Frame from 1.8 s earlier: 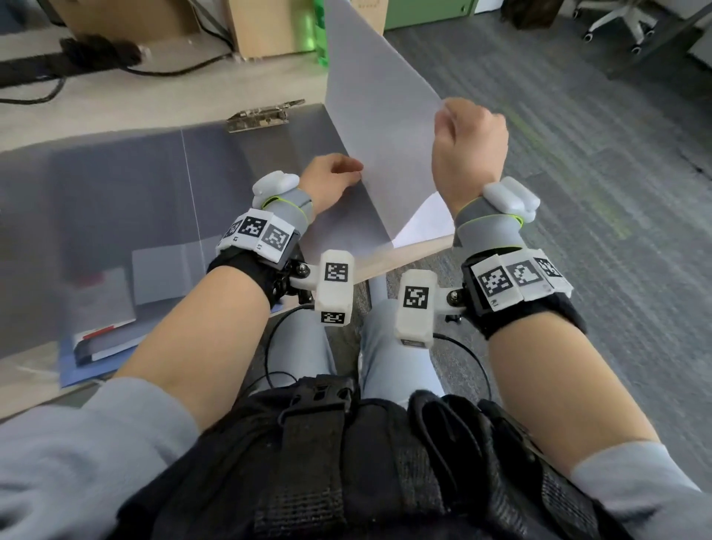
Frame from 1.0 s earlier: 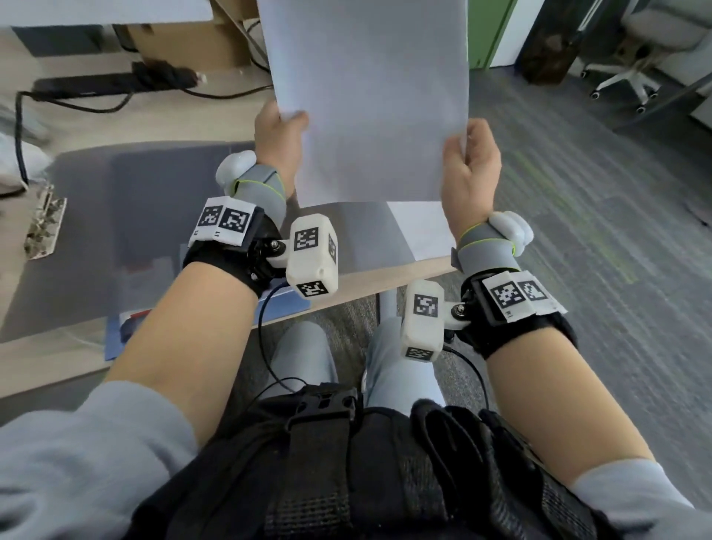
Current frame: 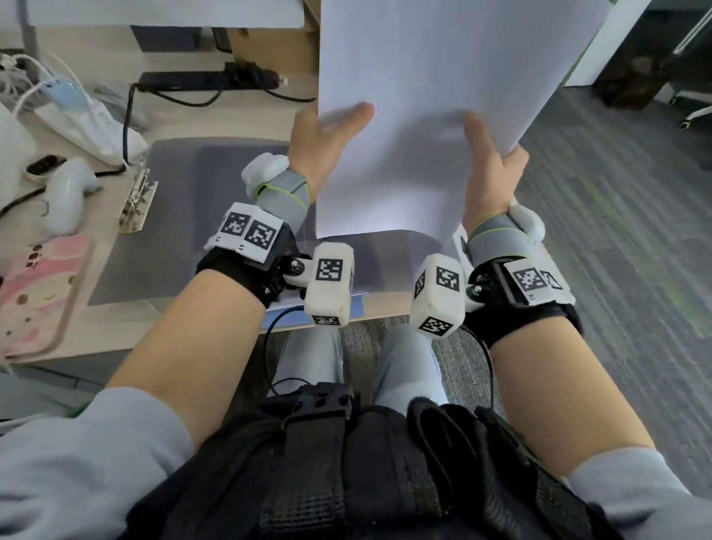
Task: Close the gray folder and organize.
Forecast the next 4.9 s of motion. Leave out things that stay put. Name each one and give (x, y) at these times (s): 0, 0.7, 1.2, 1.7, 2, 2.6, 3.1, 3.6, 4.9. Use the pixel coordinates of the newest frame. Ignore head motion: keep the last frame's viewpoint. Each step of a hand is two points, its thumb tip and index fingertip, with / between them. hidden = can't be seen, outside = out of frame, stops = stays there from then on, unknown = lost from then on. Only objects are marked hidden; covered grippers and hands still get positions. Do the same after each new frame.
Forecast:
white paper stack: (423, 100) (390, 152) (378, 220) (373, 215) (371, 214) (372, 215) (370, 218) (354, 219) (372, 215)
left hand: (370, 110)/(364, 102) (317, 100)/(324, 112) (326, 186)/(315, 169) (321, 179)/(312, 160) (319, 177)/(313, 164) (321, 176)/(321, 149) (343, 174)/(350, 164) (345, 173)/(347, 160) (352, 186)/(356, 173)
right hand: (464, 116)/(467, 120) (468, 125)/(460, 122) (436, 186)/(435, 177) (430, 180)/(426, 171) (433, 186)/(428, 182) (429, 187)/(429, 184) (400, 162)/(392, 161) (352, 117)/(346, 138) (381, 166)/(390, 157)

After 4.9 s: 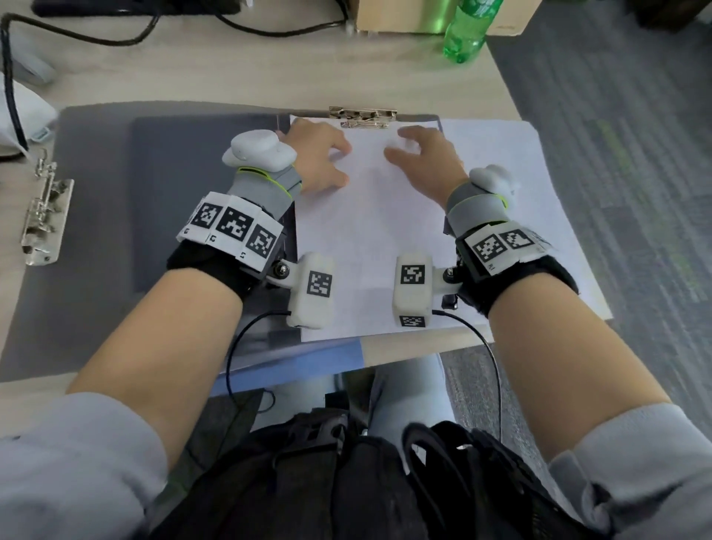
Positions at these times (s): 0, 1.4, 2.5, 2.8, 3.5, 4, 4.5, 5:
white paper stack: (373, 217) (414, 217) stops
white paper stack: (523, 200) (513, 159) (244, 205) (230, 195) (239, 198) (242, 197) (236, 208) (243, 206)
left hand: (346, 174)/(351, 155) (453, 242)/(462, 224) (141, 230)/(154, 227) (68, 254)/(57, 246) (127, 257)/(113, 239) (129, 255)/(119, 235) (135, 258)/(116, 221) (116, 188)/(125, 167)
right hand: (384, 147)/(396, 131) (615, 207)/(646, 226) (316, 243)/(323, 247) (295, 232)/(301, 223) (305, 231)/(311, 230) (295, 215)/(316, 198) (171, 227)/(185, 171) (173, 234)/(172, 171)

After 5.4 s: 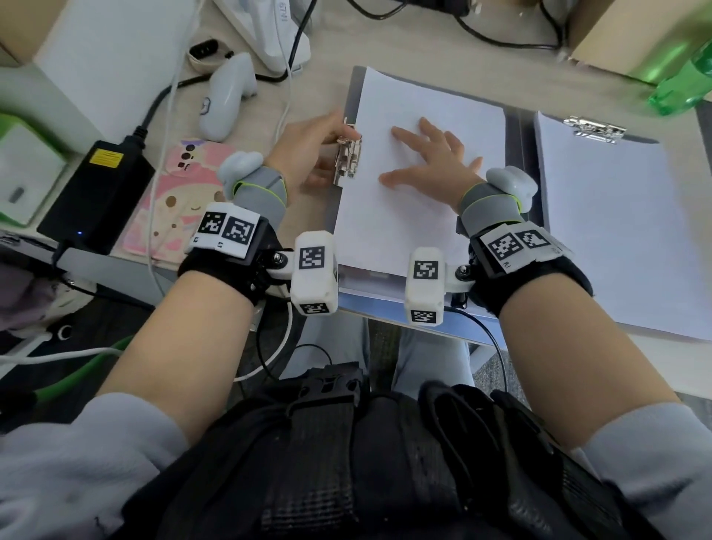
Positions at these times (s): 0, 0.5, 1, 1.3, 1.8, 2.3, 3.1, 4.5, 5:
white paper stack: (421, 178) (424, 176) (424, 178) (424, 180) (494, 118) hidden hidden hidden hidden
gray folder with metal clips: (523, 161) (523, 161) (523, 161) (523, 168) (483, 195) (636, 166) (622, 234) (441, 173) (429, 161)
gray folder with label: (373, 285) (373, 285) (373, 285) (373, 285) (373, 285) (373, 285) (373, 285) (373, 285) (425, 288)
blue folder: (376, 308) (376, 308) (376, 308) (376, 308) (376, 308) (376, 308) (376, 308) (376, 308) (419, 304)
left hand: (348, 118)/(360, 139) (352, 161)/(360, 152) (343, 178)/(354, 153) (347, 196)/(356, 163) (480, 60)/(508, 61) outside (603, 247)/(576, 234) (394, 182)/(364, 187) (394, 173)/(379, 173)
right hand: (380, 180)/(392, 129) (381, 181)/(392, 131) (382, 178)/(392, 131) (381, 184)/(397, 141) (467, 115)/(479, 91) outside outside (503, 224)/(529, 232) (503, 191)/(528, 209)

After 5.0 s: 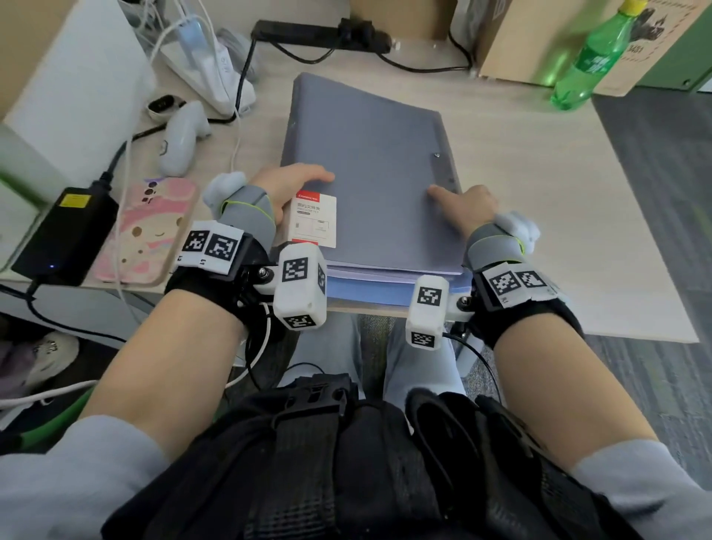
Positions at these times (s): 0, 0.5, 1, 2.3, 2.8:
gray folder with metal clips: (373, 173) (387, 97) (422, 32) (411, 130) (396, 157)
gray folder with label: (373, 274) (283, 46) outside (332, 59) (390, 228)
blue folder: (373, 292) (377, 245) (418, 178) (394, 236) (389, 237)
left hand: (333, 180)/(320, 182) (342, 142)/(324, 120) (354, 116)/(327, 72) (362, 116)/(353, 129) (356, 126)/(331, 156)
right hand: (432, 185)/(461, 199) (456, 102)/(468, 138) (476, 81)/(501, 67) (443, 139)/(456, 151) (436, 149)/(469, 165)

